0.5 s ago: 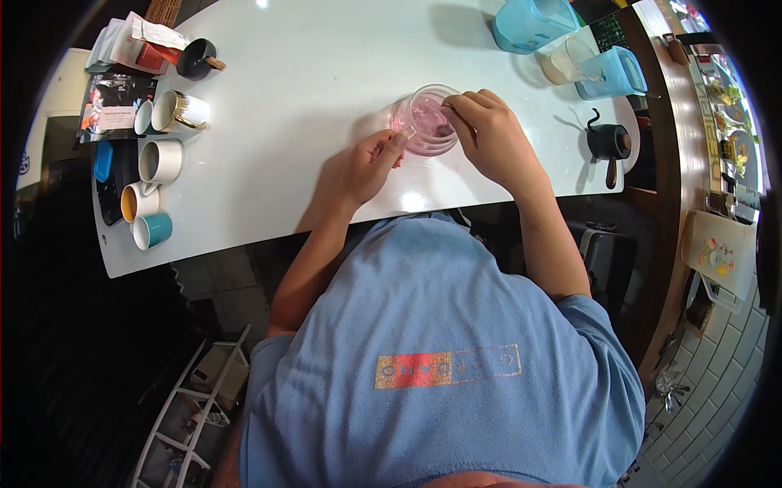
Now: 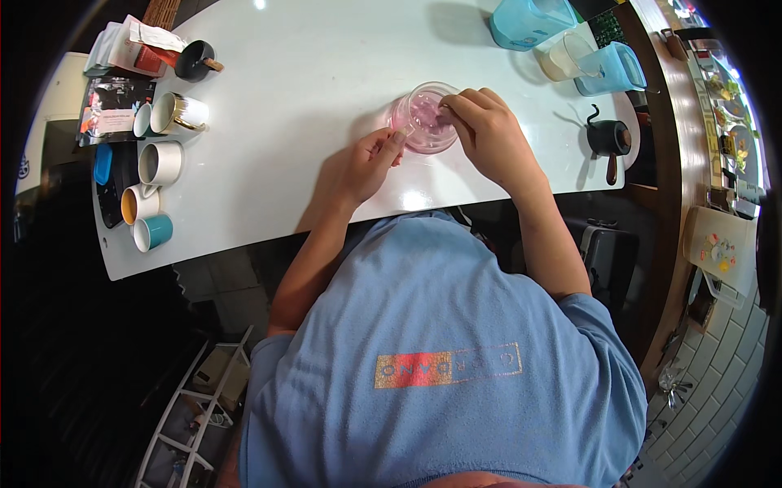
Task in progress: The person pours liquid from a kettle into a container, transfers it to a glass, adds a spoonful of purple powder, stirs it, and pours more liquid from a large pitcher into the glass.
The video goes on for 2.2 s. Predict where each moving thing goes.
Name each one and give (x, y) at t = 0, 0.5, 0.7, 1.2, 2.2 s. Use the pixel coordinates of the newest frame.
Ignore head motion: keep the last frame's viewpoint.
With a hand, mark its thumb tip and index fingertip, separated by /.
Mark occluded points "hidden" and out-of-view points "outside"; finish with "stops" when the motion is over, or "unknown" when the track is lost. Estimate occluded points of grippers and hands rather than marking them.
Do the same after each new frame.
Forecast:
long metal spoon: (445, 117) (445, 113) (455, 107) (514, 121) (564, 144)
right hand: (449, 114)/(443, 104) (452, 113)/(447, 103) (474, 120)/(468, 105) (550, 159)/(549, 151) (572, 166)/(573, 167)

